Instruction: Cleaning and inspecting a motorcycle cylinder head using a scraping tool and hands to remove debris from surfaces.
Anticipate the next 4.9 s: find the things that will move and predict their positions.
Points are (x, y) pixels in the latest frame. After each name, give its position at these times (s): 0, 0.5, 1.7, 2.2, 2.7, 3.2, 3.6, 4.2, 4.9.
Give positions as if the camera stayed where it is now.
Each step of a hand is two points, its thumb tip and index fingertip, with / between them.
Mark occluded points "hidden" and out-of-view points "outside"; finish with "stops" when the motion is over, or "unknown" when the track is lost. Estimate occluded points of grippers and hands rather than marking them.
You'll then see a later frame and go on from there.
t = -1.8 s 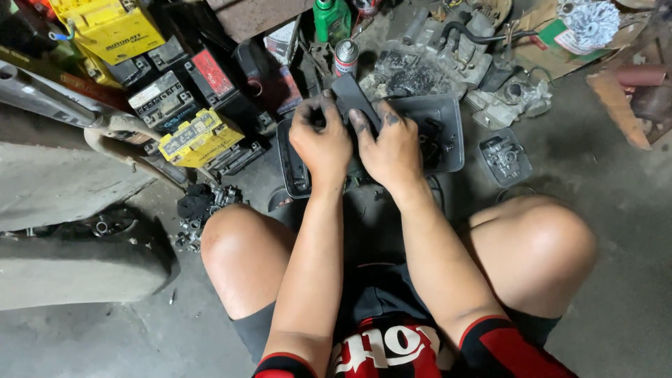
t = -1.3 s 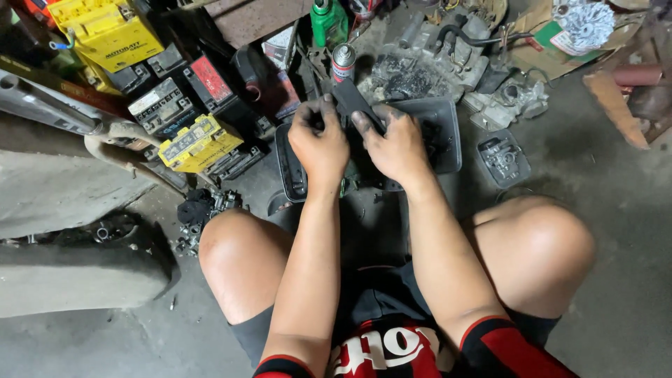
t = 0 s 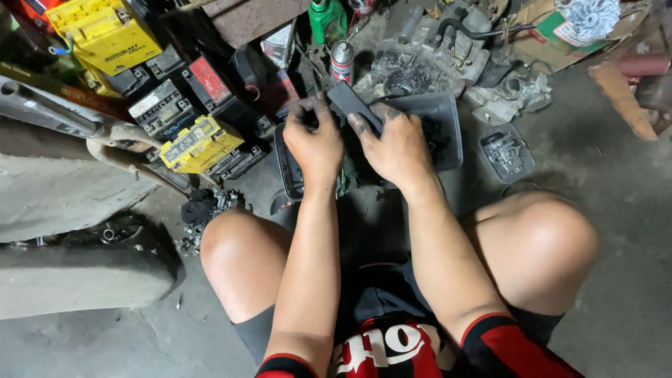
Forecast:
flat dark metal file: (356, 109) (357, 107) (355, 109) (373, 102) (409, 87) (401, 92) (406, 90) (392, 92) (393, 94)
small metal clip: (320, 97) (326, 97) (319, 96) (316, 96) (353, 105) (345, 104) (355, 101) (357, 100) (350, 105)
left hand: (318, 96)/(324, 108) (325, 100)/(329, 109) (315, 97)/(324, 109) (314, 98)/(324, 110) (353, 105)/(358, 115) (356, 101)/(359, 113) (362, 121)/(361, 87) (353, 102)/(357, 111) (349, 113)/(347, 116)
right hand: (355, 117)/(367, 112) (354, 117)/(367, 111) (357, 121)/(369, 114) (368, 112)/(383, 109) (384, 100)/(393, 93) (377, 107)/(385, 96) (381, 104)/(387, 95) (370, 107)/(377, 102) (375, 102)/(378, 90)

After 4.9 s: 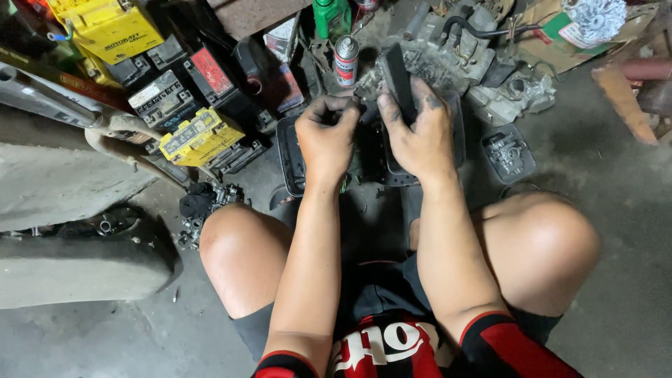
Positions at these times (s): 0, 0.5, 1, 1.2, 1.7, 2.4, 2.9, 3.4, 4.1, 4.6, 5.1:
flat dark metal file: (400, 90) (373, 99) (367, 101) (362, 102) (370, 103) (367, 102) (370, 100) (368, 102) (361, 101) (365, 102) (369, 101)
small metal clip: (356, 101) (342, 93) (333, 92) (328, 93) (335, 94) stops
left hand: (354, 108)/(352, 112) (340, 99)/(342, 101) (331, 97)/(334, 103) (326, 99)/(328, 102) (333, 97)/(336, 107) (327, 92)/(332, 106) (333, 97)/(337, 97) (335, 99)/(337, 98) (328, 95)/(331, 110) (338, 103)/(338, 103) (334, 101)/(335, 105)
right hand: (382, 98)/(385, 86) (367, 113)/(366, 76) (364, 119)/(360, 85) (357, 118)/(354, 83) (363, 118)/(362, 83) (361, 115)/(358, 80) (368, 120)/(368, 78) (367, 120)/(364, 80) (360, 112)/(358, 87) (372, 114)/(367, 79) (372, 117)/(370, 78)

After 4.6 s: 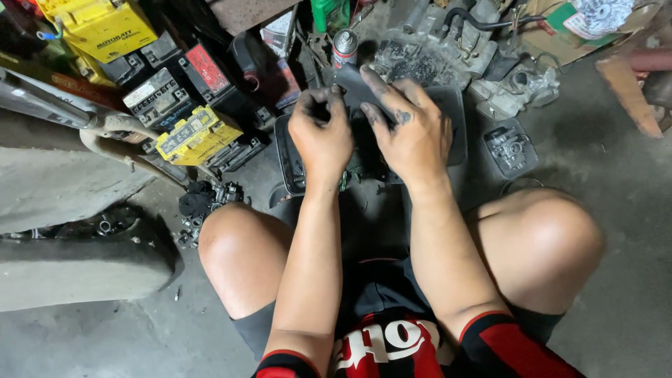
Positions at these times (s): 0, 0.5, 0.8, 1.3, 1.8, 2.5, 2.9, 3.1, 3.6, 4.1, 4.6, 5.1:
flat dark metal file: (363, 97) (367, 96) (388, 89) (377, 96) (374, 94) (372, 96) (372, 93) (387, 91) (373, 92) (387, 83) (377, 92) (377, 95)
right hand: (370, 109)/(365, 74) (370, 112)/(368, 73) (391, 102)/(387, 62) (375, 109)/(372, 69) (378, 109)/(371, 72) (375, 109)/(370, 71) (376, 112)/(370, 69) (391, 106)/(385, 71) (374, 109)/(371, 67) (392, 99)/(391, 59) (377, 109)/(374, 74) (378, 110)/(373, 76)

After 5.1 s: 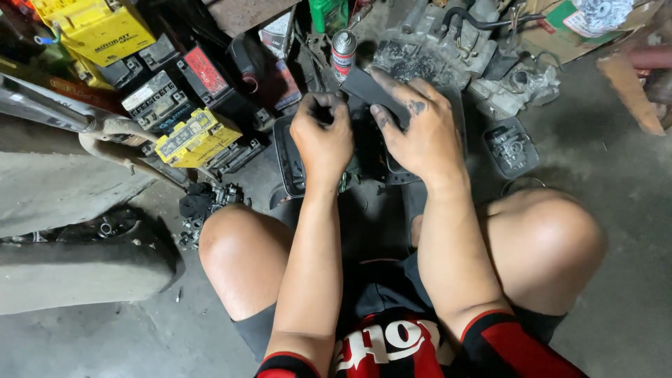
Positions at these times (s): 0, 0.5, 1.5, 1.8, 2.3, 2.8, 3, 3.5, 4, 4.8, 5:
flat dark metal file: (373, 94) (408, 82) (403, 89) (419, 82) (403, 93) (422, 79) (408, 84) (374, 89) (372, 89) (366, 98) (386, 82)
small metal clip: (341, 96) (354, 96) (364, 100) (371, 94) (365, 94) (379, 103) (361, 95) (345, 89) (343, 88) (337, 94) (343, 93)
left hand: (336, 105)/(337, 108) (353, 103)/(352, 104) (358, 104)/(359, 104) (360, 101)/(360, 103) (356, 95)/(360, 100) (375, 113)/(369, 113) (360, 106)/(356, 116) (343, 97)/(345, 101) (342, 98)/(343, 98) (333, 101)/(336, 99) (342, 101)/(343, 101)
right hand: (375, 110)/(368, 75) (391, 91)/(409, 73) (379, 101)/(382, 94) (379, 95)/(382, 94) (366, 100)/(368, 100) (391, 92)/(391, 86) (381, 97)/(388, 76) (375, 103)/(372, 62) (375, 103)/(371, 62) (360, 107)/(359, 81) (389, 94)/(388, 60)

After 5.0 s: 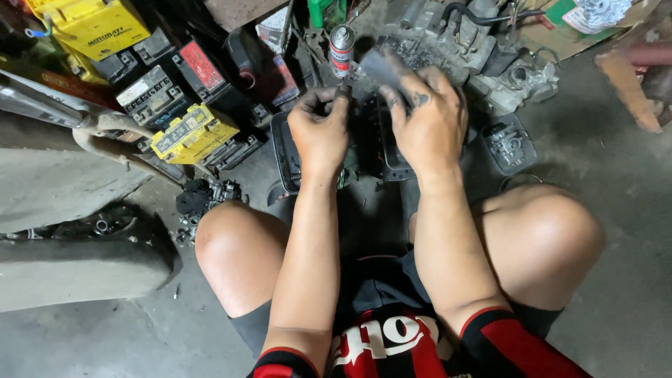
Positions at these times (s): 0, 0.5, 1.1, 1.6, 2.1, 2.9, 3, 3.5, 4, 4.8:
flat dark metal file: (386, 78) (382, 89) (380, 78) (383, 94) (379, 92) (376, 89) (380, 90) (408, 90) (375, 117) (352, 156)
small metal clip: (343, 89) (345, 89) (344, 88) (344, 92) (349, 93) (348, 91) (352, 92) (335, 95) (321, 96) (318, 100)
left hand: (342, 97)/(343, 97) (343, 96)/(345, 100) (343, 95)/(345, 98) (339, 99)/(343, 101) (347, 99)/(347, 100) (348, 95)/(346, 97) (350, 97)/(350, 96) (331, 105)/(331, 103) (322, 95)/(309, 89) (320, 98)/(315, 89)
right hand: (390, 90)/(389, 55) (384, 105)/(380, 78) (379, 91)/(384, 52) (378, 110)/(378, 88) (383, 109)/(377, 71) (378, 105)/(373, 67) (381, 105)/(378, 66) (395, 102)/(409, 85) (365, 119)/(380, 104) (368, 120)/(358, 129)

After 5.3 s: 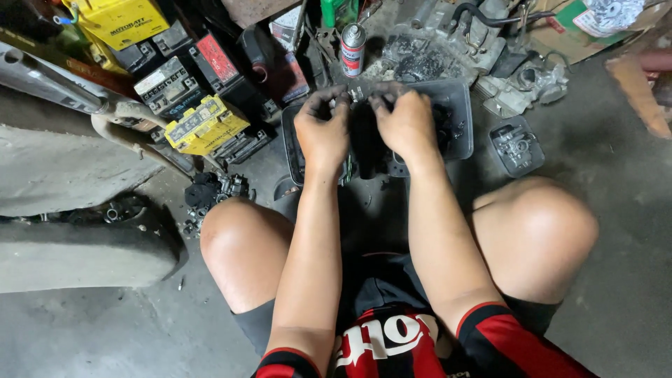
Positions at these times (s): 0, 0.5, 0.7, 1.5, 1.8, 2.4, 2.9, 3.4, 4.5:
dark brake pad: hidden hidden hidden hidden hidden (418, 113) (406, 92) (386, 89) (337, 101)
left hand: (343, 97)/(343, 87) (364, 100)/(361, 95) (363, 104)/(361, 104) (381, 110)/(373, 109) (378, 111)/(373, 109) (377, 115)/(374, 111) (374, 91)/(384, 109) (376, 110)/(381, 105) (350, 123)/(331, 81)
right hand: (372, 101)/(378, 96) (387, 101)/(389, 95) (416, 94)/(421, 90) (427, 110)/(435, 107) (423, 129)/(424, 120) (412, 126)/(417, 119) (393, 117)/(414, 67) (381, 118)/(398, 61) (378, 100)/(375, 81)

